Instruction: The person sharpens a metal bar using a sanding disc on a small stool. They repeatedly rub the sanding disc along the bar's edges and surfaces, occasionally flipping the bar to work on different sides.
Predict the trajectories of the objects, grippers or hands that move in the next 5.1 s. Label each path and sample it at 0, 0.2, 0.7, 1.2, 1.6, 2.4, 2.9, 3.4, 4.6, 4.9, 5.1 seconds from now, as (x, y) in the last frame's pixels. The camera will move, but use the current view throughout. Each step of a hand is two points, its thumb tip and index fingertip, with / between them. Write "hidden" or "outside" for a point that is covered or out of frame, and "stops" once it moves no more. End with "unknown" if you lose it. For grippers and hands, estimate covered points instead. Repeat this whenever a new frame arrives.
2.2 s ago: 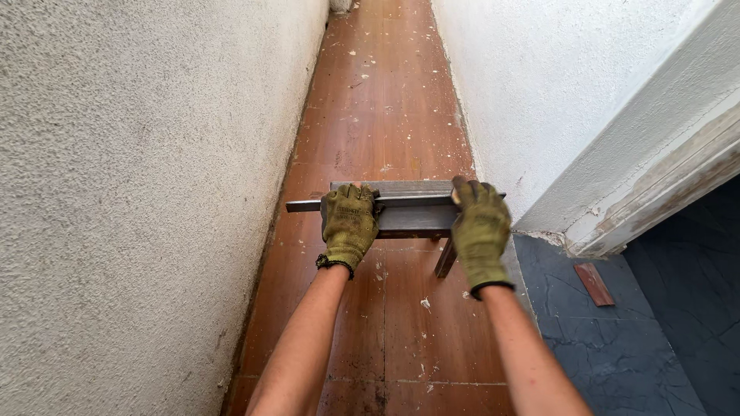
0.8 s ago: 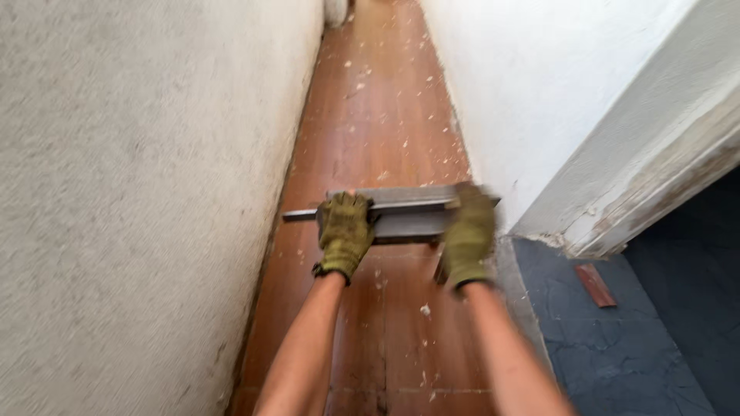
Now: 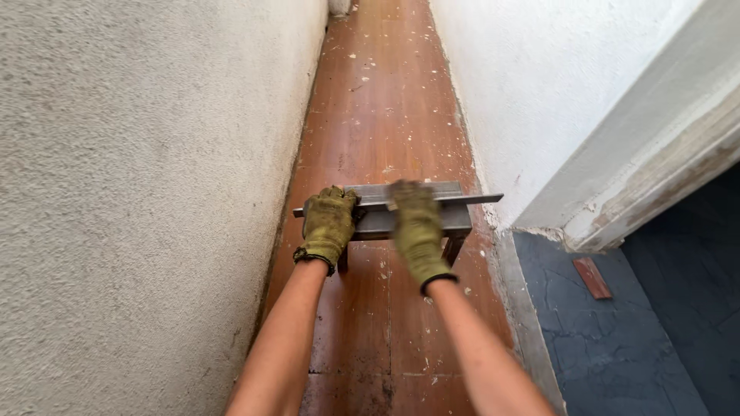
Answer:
small yellowish sanding disc: (395, 205) (395, 205) (370, 215) (384, 201) (454, 199) (415, 199) (441, 196) (367, 206) (448, 184) (364, 199) (451, 186)
left hand: (345, 212)/(350, 199) (345, 208)/(351, 199) (351, 210)/(351, 203) (348, 207)/(349, 192) (347, 207)/(351, 191) (360, 207)/(350, 195) (360, 209)/(351, 199) (351, 210)/(351, 199) (360, 206)/(352, 197) (349, 206)/(352, 195) (358, 208)/(350, 198)
right hand: (407, 209)/(391, 186) (400, 209)/(395, 195) (368, 214)/(372, 199) (372, 203)/(379, 187) (444, 193)/(452, 182) (408, 197)/(416, 179) (431, 194)/(435, 178) (356, 209)/(363, 187) (446, 180)/(448, 171) (369, 201)/(365, 185) (449, 183)/(445, 172)

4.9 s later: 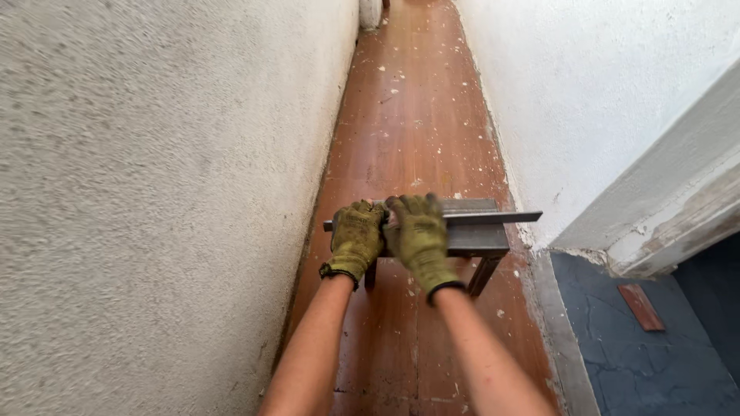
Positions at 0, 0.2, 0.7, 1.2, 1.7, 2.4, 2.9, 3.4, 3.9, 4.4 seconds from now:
small yellowish sanding disc: (393, 216) (485, 206) (386, 218) (467, 215) (493, 210) (443, 216) (451, 223) (480, 218) (483, 220) (447, 239)
right hand: (398, 219)/(395, 202) (483, 203)/(479, 192) (390, 219)/(389, 202) (460, 202)/(474, 178) (479, 210)/(494, 189) (455, 226)/(441, 197) (474, 230)/(463, 203) (483, 223)/(468, 203) (486, 225)/(478, 198) (478, 225)/(469, 202)

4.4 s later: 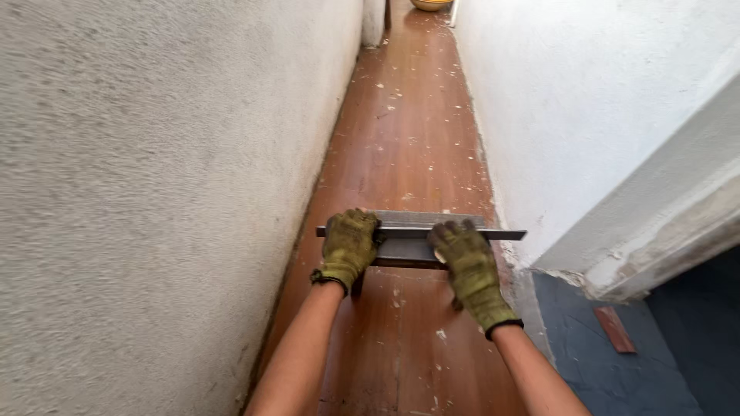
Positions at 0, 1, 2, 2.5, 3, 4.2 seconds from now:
flat metal bar: (420, 232) (422, 234) (421, 230) (409, 221) (426, 207) (432, 241)
small yellowish sanding disc: (441, 253) (476, 238) hidden hidden hidden (456, 234)
left hand: (377, 233)/(370, 225) (372, 235)/(368, 223) (379, 235)/(372, 224) (368, 217)/(357, 211) (421, 283)/(394, 266) (410, 252)/(388, 248)
right hand: (472, 240)/(464, 218) (488, 244)/(480, 219) (461, 240)/(459, 215) (454, 233)/(455, 216) (418, 264)/(416, 256) (463, 246)/(455, 221)

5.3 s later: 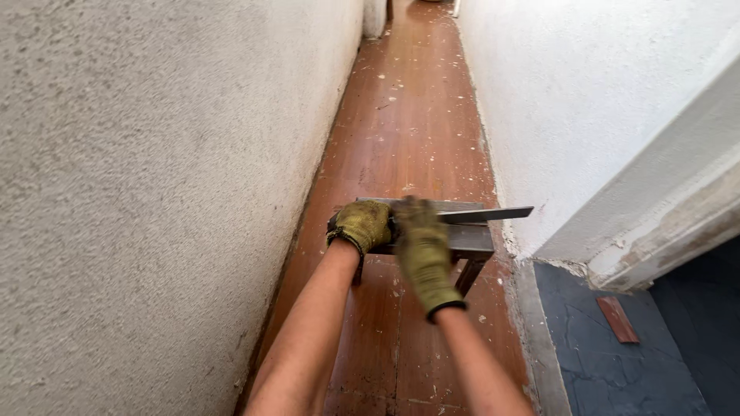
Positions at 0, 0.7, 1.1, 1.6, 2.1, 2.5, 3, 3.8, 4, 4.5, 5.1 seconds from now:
small yellowish sanding disc: hidden hidden hidden (509, 213) (455, 217) (426, 222) (453, 213) (403, 220) (442, 218) (407, 218) (428, 219)
right hand: (414, 236)/(397, 202) (411, 229)/(395, 208) (486, 219)/(477, 195) (519, 227)/(511, 192) (458, 222)/(447, 204) (441, 242)/(421, 201) (457, 227)/(454, 195) (412, 234)/(399, 201) (439, 228)/(434, 203) (402, 228)/(407, 204) (430, 219)/(427, 205)

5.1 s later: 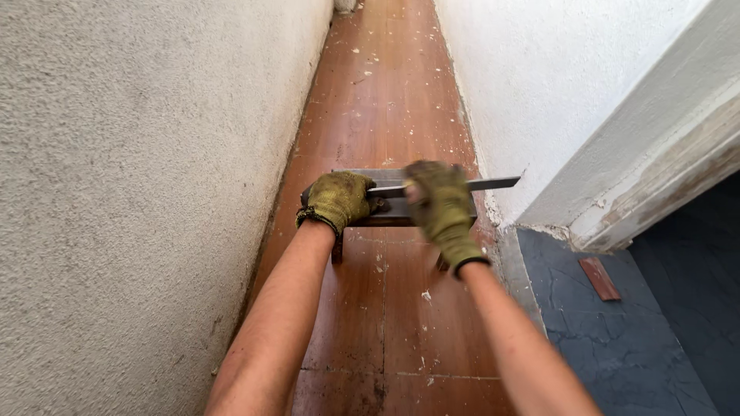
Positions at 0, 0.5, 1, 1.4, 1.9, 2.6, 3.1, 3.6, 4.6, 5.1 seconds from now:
small yellowish sanding disc: (413, 188) (378, 196) (417, 188) (464, 186) (395, 194) (399, 196) (418, 190) (464, 185) (413, 199) (484, 184)
right hand: (415, 188)/(411, 173) (384, 195)/(385, 176) (415, 181)/(417, 166) (459, 184)/(461, 167) (393, 199)/(390, 173) (396, 197)/(396, 172) (412, 189)/(418, 168) (456, 186)/(462, 169) (404, 194)/(407, 174) (474, 181)/(483, 164)

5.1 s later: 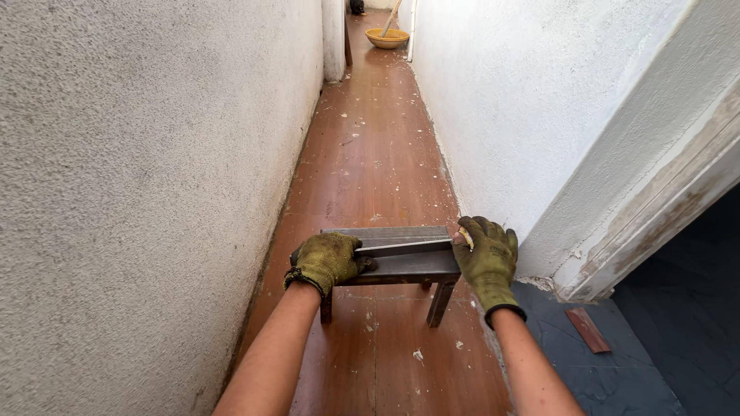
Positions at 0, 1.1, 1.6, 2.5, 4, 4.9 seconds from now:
small yellowish sanding disc: (466, 238) (446, 237) (438, 242) (434, 234) (478, 231) (454, 226)
right hand: (457, 235)/(464, 219) (434, 234)/(443, 221) (431, 241)/(436, 222) (431, 236)/(427, 222) (471, 228)/(481, 216) (449, 225)/(448, 212)

